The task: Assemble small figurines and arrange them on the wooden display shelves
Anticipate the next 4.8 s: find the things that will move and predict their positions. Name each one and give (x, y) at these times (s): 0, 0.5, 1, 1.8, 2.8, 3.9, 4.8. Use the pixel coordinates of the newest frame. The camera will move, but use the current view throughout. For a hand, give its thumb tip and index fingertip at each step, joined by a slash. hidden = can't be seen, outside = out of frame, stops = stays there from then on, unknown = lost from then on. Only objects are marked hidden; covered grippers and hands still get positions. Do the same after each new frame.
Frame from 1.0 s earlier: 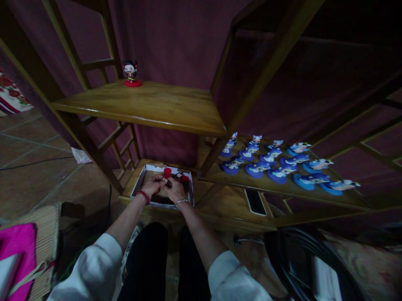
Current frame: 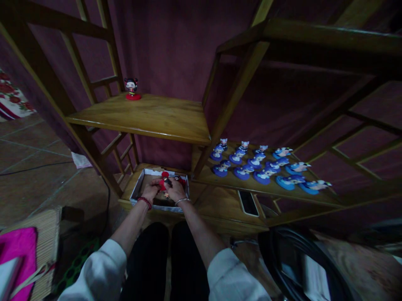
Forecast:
small black-haired figurine with peach face: (168, 183) (169, 186) (170, 189) (169, 189) (166, 192) (166, 189) (165, 192)
round red figurine base: (162, 184) (159, 186) (157, 193) (159, 192) (158, 199) stops
left hand: (163, 187)/(163, 182) (159, 187)/(158, 183) (158, 193)/(157, 188) (159, 197)/(159, 185) (156, 200)/(159, 192) (156, 203)/(160, 196) (158, 201)/(161, 196)
right hand: (166, 184)/(164, 180) (167, 188)/(166, 182) (169, 192)/(167, 183) (167, 193)/(166, 184) (167, 189)/(164, 184) (165, 190)/(163, 182) (165, 196)/(161, 185)

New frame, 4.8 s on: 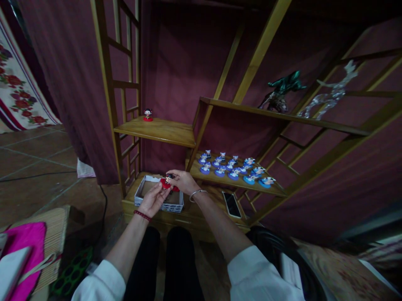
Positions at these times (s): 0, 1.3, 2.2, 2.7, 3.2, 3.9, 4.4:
small black-haired figurine with peach face: (168, 179) (167, 180) (168, 180) (168, 180) (168, 180) (158, 170) (153, 161)
round red figurine base: (165, 184) (165, 186) (163, 186) (163, 186) (164, 186) (155, 176) (151, 167)
left hand: (163, 184)/(166, 181) (162, 186)/(166, 183) (162, 187)/(164, 183) (163, 187)/(165, 183) (163, 187)/(165, 185) (153, 176)/(156, 173) (147, 168)/(149, 164)
right hand: (168, 181)/(165, 175) (167, 184)/(164, 180) (166, 182)/(168, 179) (167, 182)/(167, 178) (166, 183)/(164, 178) (158, 176)/(155, 160) (150, 174)/(151, 154)

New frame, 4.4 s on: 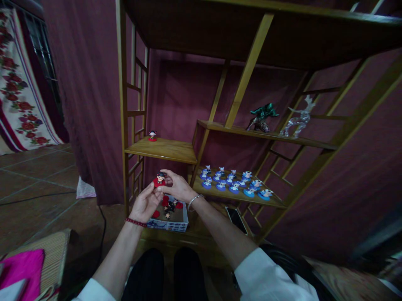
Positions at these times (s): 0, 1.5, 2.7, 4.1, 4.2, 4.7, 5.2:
small black-haired figurine with peach face: (161, 178) (155, 163) (152, 139) stops
round red figurine base: (159, 184) (154, 168) (151, 143) stops
left hand: (155, 185)/(157, 181) (151, 169)/(152, 168) (145, 149)/(148, 144) (146, 146)/(148, 143) (146, 146)/(148, 143) (147, 145)/(148, 142) (153, 160)/(151, 149)
right hand: (159, 190)/(159, 172) (152, 172)/(154, 165) (148, 146)/(151, 141) (148, 141)/(151, 139) (148, 141)/(151, 139) (149, 144)/(153, 139) (152, 158)/(145, 151)

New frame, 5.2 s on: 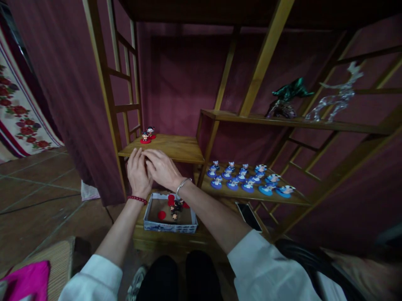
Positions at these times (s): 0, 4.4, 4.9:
right hand: (150, 162)/(140, 154) (180, 203)/(179, 199) (178, 203)/(177, 199)

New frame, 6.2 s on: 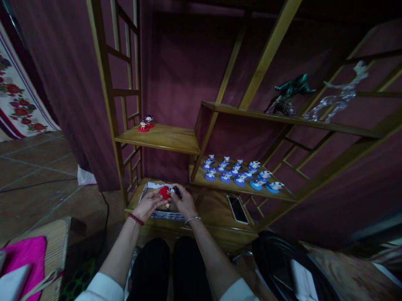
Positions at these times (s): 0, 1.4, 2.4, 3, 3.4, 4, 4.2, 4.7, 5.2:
small figurine with black hair buns and white face: (175, 191) (176, 194) (176, 194) (170, 198) (168, 199) (167, 195) (166, 192) (165, 188) (161, 179)
round red figurine base: (165, 193) (169, 201) (172, 202) (167, 206) (166, 207) (165, 203) (164, 202) (163, 199) (160, 190)
left hand: (164, 196)/(167, 188) (169, 206)/(172, 192) (169, 205)/(175, 197) (165, 206)/(171, 204) (164, 206)/(169, 202) (162, 203)/(166, 198) (160, 201)/(165, 197) (159, 197)/(166, 195) (156, 187)/(160, 186)
right hand: (173, 193)/(171, 186) (177, 200)/(170, 188) (175, 199)/(169, 195) (168, 203)/(162, 199) (167, 203)/(159, 201) (166, 199)/(156, 192) (166, 199)/(157, 185) (163, 197)/(159, 182) (157, 187)/(156, 170)

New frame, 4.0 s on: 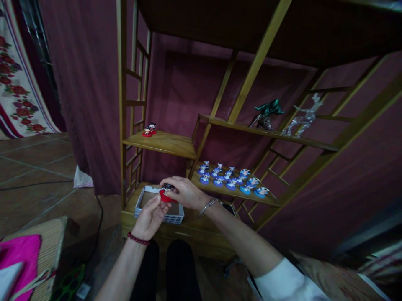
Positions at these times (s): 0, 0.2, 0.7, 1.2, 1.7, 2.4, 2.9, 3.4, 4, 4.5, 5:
small figurine with black hair buns and white face: (168, 189) (167, 187) (166, 183) (164, 175) (161, 170) (165, 167) (166, 152) (170, 136) (169, 132) (168, 129) (167, 129)
round red figurine base: (165, 197) (165, 196) (164, 193) (162, 185) (160, 178) (165, 174) (165, 159) (168, 144) (167, 138) (167, 134) (166, 134)
left hand: (163, 197)/(166, 193) (161, 195)/(166, 192) (161, 191)/(166, 190) (159, 183)/(162, 182) (157, 178)/(161, 176) (161, 173)/(167, 173) (160, 162)/(162, 161) (164, 153)/(165, 146) (168, 146)/(167, 137) (175, 143)/(170, 138) (174, 141)/(169, 136)
right hand: (167, 193)/(159, 186) (167, 192)/(159, 181) (165, 190)/(162, 178) (161, 181)/(159, 168) (160, 181)/(157, 172) (164, 179)/(163, 169) (163, 164)/(165, 156) (163, 145)/(168, 137) (163, 138)/(166, 132) (163, 136)/(166, 129) (162, 135)/(166, 130)

